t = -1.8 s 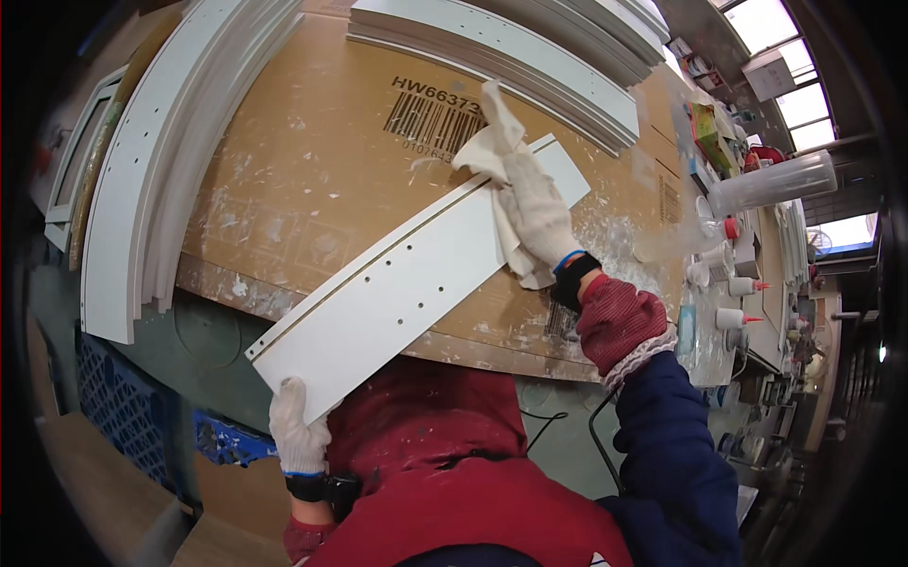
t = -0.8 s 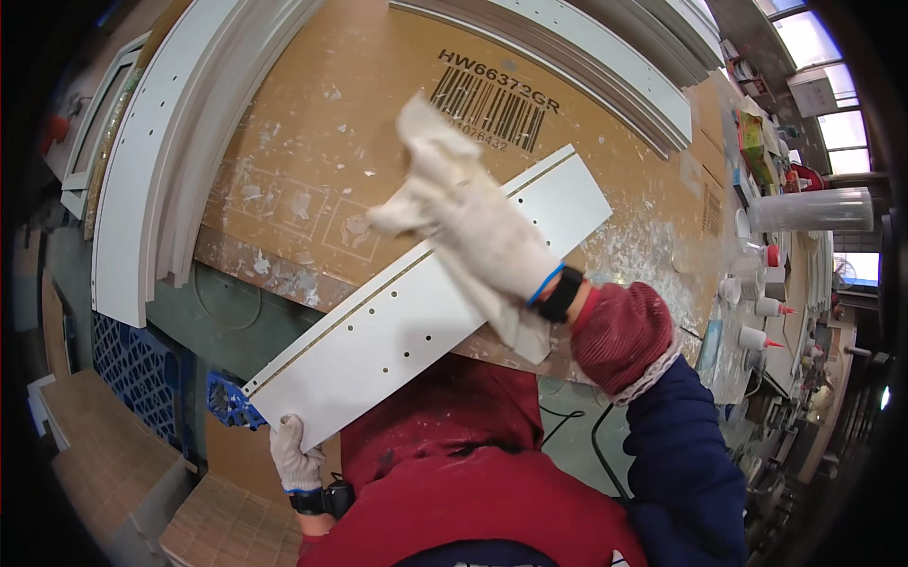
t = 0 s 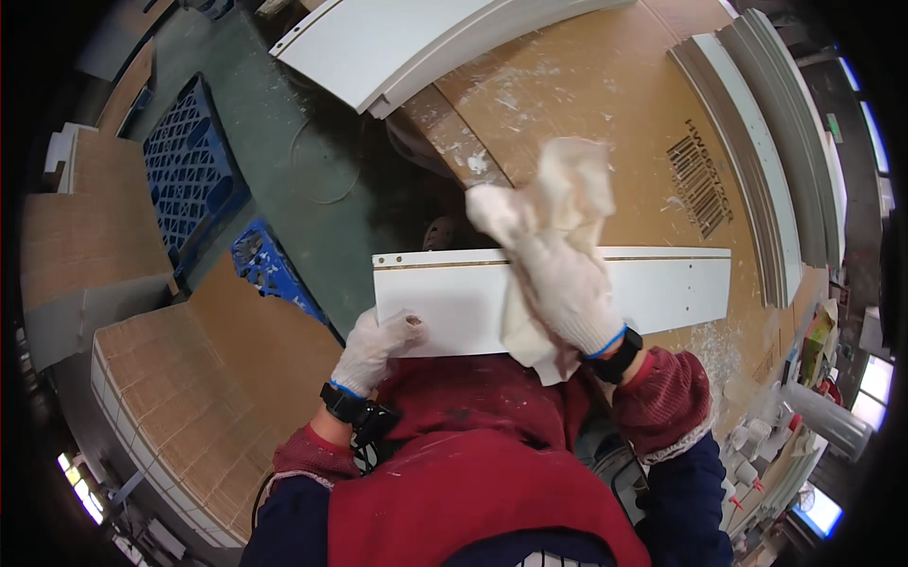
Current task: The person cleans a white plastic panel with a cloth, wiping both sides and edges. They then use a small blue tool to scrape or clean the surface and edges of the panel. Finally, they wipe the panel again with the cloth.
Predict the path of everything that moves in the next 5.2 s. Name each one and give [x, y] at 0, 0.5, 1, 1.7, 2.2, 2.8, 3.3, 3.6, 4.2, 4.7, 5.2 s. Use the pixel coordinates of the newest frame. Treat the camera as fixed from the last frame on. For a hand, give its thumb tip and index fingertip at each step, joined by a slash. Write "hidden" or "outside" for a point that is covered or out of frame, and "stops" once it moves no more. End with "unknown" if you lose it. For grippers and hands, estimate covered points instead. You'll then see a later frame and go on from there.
white panel with groove and drilled holes: [553, 301] [560, 289] [554, 287] [567, 290] [558, 290] [543, 290] [583, 297] [595, 297] stops
cream cloth: [560, 227] [717, 159] stops
small blue-gray scraper blade: hidden [688, 358] [688, 358] [683, 352] [685, 282] [714, 235] [736, 247] [695, 228] [395, 254] [463, 266] [529, 279]
left hand: [413, 326]/[417, 313] [403, 326]/[409, 312] [401, 328]/[404, 313] [421, 333]/[427, 315] [415, 327]/[422, 317] [403, 323]/[402, 317] [435, 334]/[438, 319] [456, 332]/[463, 320] [468, 347]/[475, 319] [459, 337]/[474, 315] [446, 344]/[461, 325]
right hand: [526, 259]/[529, 238] [780, 230]/[790, 219] [686, 396]/[684, 400] [688, 371]/[695, 362] [676, 309]/[676, 287] [712, 254]/[708, 250] [733, 257]/[734, 256] [688, 244]/[693, 239] [431, 287]/[429, 273] [499, 275]/[498, 265] [546, 305]/[547, 298]

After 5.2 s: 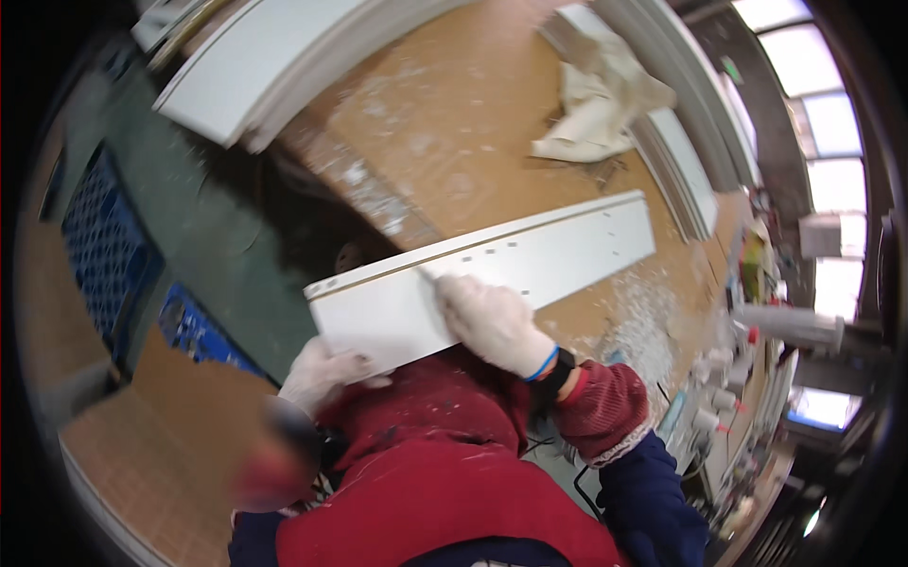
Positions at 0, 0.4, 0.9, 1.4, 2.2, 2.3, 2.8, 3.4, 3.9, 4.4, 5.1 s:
white panel with groove and drilled holes: [504, 274] [465, 284] [440, 293] [469, 287] [469, 279] [471, 281] [477, 283] [509, 270] [505, 272] [498, 274] [500, 278]
small blue-gray scraper blade: [428, 278] [623, 206] [643, 201] [632, 200] [423, 309] [372, 338] [650, 244] [526, 252] [533, 263] [497, 252] [480, 270]
left hand: [365, 360]/[377, 340] [331, 369]/[333, 345] [314, 371]/[311, 346] [268, 355]/[234, 320] [314, 333]/[326, 311] [318, 334]/[330, 311] [321, 339]/[333, 316] [360, 333]/[376, 299] [349, 322]/[336, 280] [353, 324]/[341, 281] [340, 325]/[300, 281]
right hand: [453, 299]/[453, 293] [626, 220]/[625, 218] [643, 214]/[640, 210] [636, 213]/[638, 214] [460, 328]/[449, 310] [410, 357]/[402, 341] [647, 251]/[649, 250] [540, 284]/[537, 277] [528, 303]/[524, 289] [508, 288]/[502, 276] [508, 290]/[491, 269]

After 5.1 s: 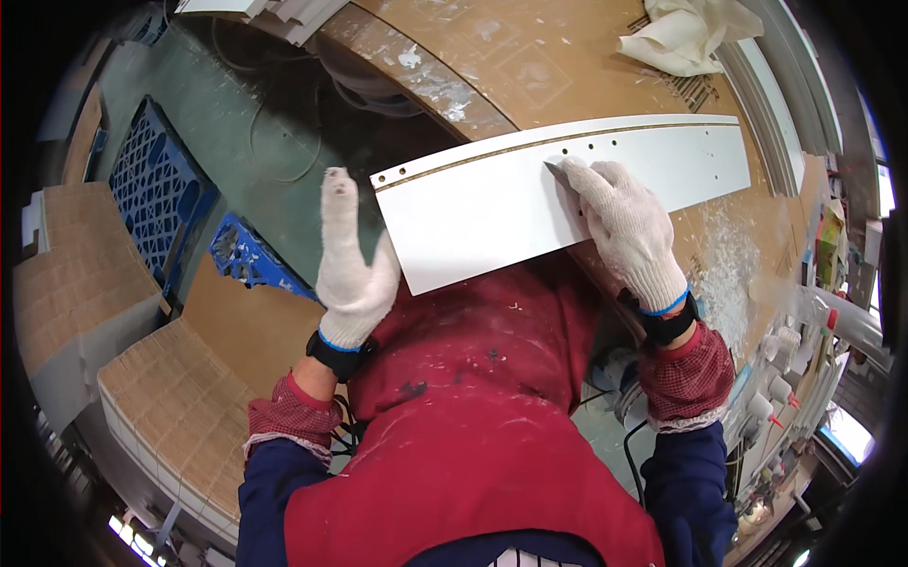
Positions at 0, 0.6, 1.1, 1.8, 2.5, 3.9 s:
white panel with groove and drilled holes: [582, 184] [568, 188] [560, 191] [559, 191] [554, 191] [567, 176]
small blue-gray scraper blade: [558, 173] [508, 185] [511, 185] [511, 187] [509, 169] [532, 210]
left hand: [387, 231]/[339, 178] [431, 250]/[439, 252] stops
right hand: [591, 200]/[571, 172] [542, 200]/[524, 179] [551, 199]/[520, 175] [550, 197]/[523, 178] [542, 187]/[518, 168] [566, 221]/[544, 202]

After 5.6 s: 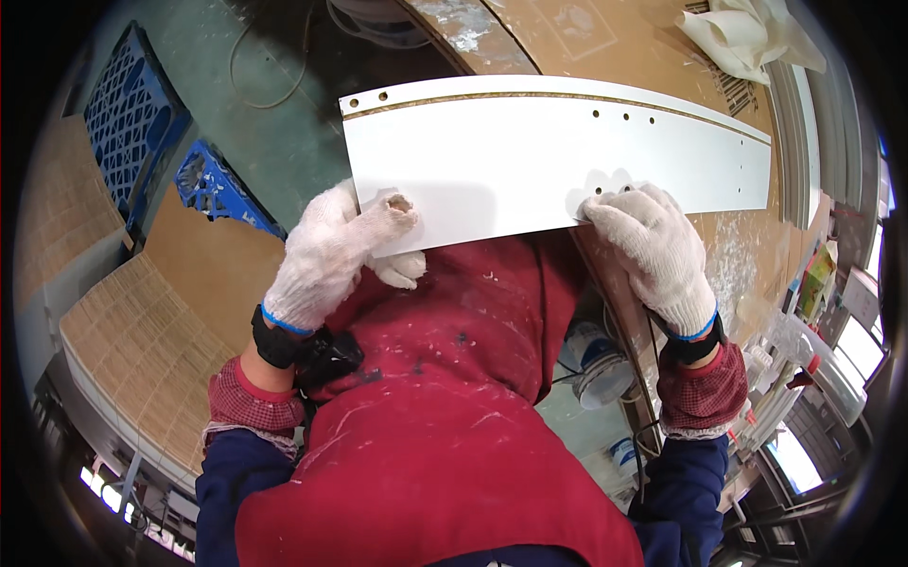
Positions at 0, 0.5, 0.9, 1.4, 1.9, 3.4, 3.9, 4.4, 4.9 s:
white panel with groove and drilled holes: [603, 153] [602, 153] [605, 152] [602, 146] [599, 150] [642, 167] [638, 166] [629, 163] [605, 151]
small blue-gray scraper blade: [583, 215] [585, 212] [579, 223] [593, 190] [508, 141] hidden hidden [719, 268] [713, 225]
left hand: [404, 195]/[411, 202] [404, 198]/[411, 203] [404, 198]/[411, 203] [407, 202]/[413, 204] [406, 199]/[415, 200] [445, 278]/[454, 240] [431, 277]/[444, 251] [430, 236]/[436, 221] [428, 223]/[434, 199]
right hand: [606, 241]/[590, 212] [605, 239]/[591, 210] [606, 242]/[588, 214] [620, 217]/[599, 190] [548, 154]/[523, 140] [521, 200]/[526, 191] [454, 229]/[452, 200] [704, 275]/[704, 262] [702, 240]/[706, 223]

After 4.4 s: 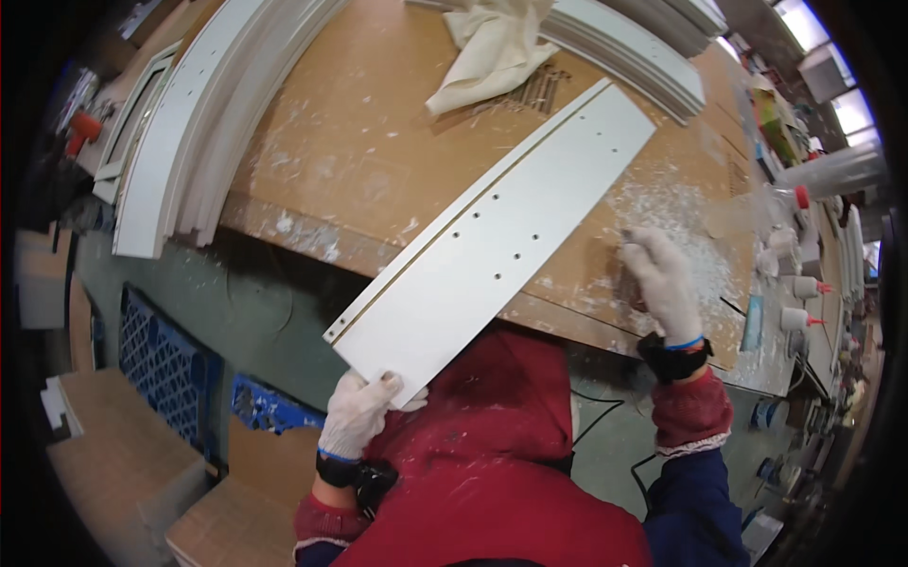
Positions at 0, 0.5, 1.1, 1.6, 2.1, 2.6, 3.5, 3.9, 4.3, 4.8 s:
white panel with groove and drilled holes: [502, 230] [488, 233] [472, 256] [482, 248] [483, 241] [480, 242] [484, 239] [482, 239] [483, 237] [490, 235]
small blue-gray scraper blade: [627, 237] [573, 220] [611, 130] [683, 167] stops
clear plastic bottle with red cap: [755, 210] [755, 210] [755, 210] [755, 210] [763, 206] [556, 210] [669, 153] [672, 155] [719, 159] [750, 216]
left hand: [392, 376]/[405, 363] [386, 369]/[395, 350] [369, 383]/[375, 365] [368, 371]/[374, 349] [370, 361]/[379, 346] stops
right hand: [632, 250]/[628, 239] [589, 234]/[582, 218] [618, 141]/[619, 139] [744, 230]/[755, 219] [743, 185]/[761, 176] [565, 212]/[533, 180] [665, 161]/[669, 120] [676, 157]/[674, 120] [696, 168]/[721, 130] [740, 225]/[757, 219]

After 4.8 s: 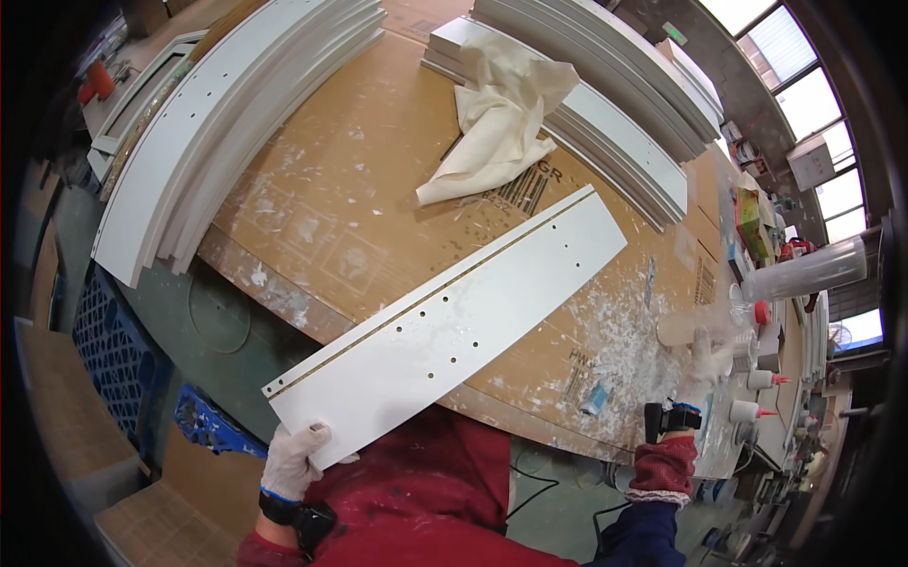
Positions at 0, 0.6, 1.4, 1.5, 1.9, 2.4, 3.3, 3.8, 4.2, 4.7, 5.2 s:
white panel with groove and drilled holes: [453, 325] [453, 326] [437, 338] [440, 341] [440, 349] [458, 343] [419, 354] [445, 340] [440, 335] [445, 332] [436, 336]
cream cloth: [499, 116] [498, 115] [563, 168] [585, 166] [591, 167] [370, 277] [395, 288] [371, 318] [528, 255] [513, 258] [511, 272]
left hand: [324, 431]/[332, 405] [321, 431]/[329, 401] [315, 441]/[317, 413] [316, 434]/[318, 409] [309, 442]/[304, 412] [324, 435]/[326, 414] [336, 429]/[349, 397] [340, 432]/[342, 393] [331, 432]/[345, 399] [319, 411]/[341, 409] [314, 413]/[341, 400]
right hand: [698, 331]/[716, 326] [437, 192]/[459, 161] [580, 213]/[571, 211] [596, 200]/[590, 199] [609, 198]/[608, 192] [416, 387]/[400, 376] [374, 381]/[358, 362] [334, 396]/[320, 386] [495, 329]/[491, 315] [502, 344]/[489, 328] [508, 349]/[488, 338]

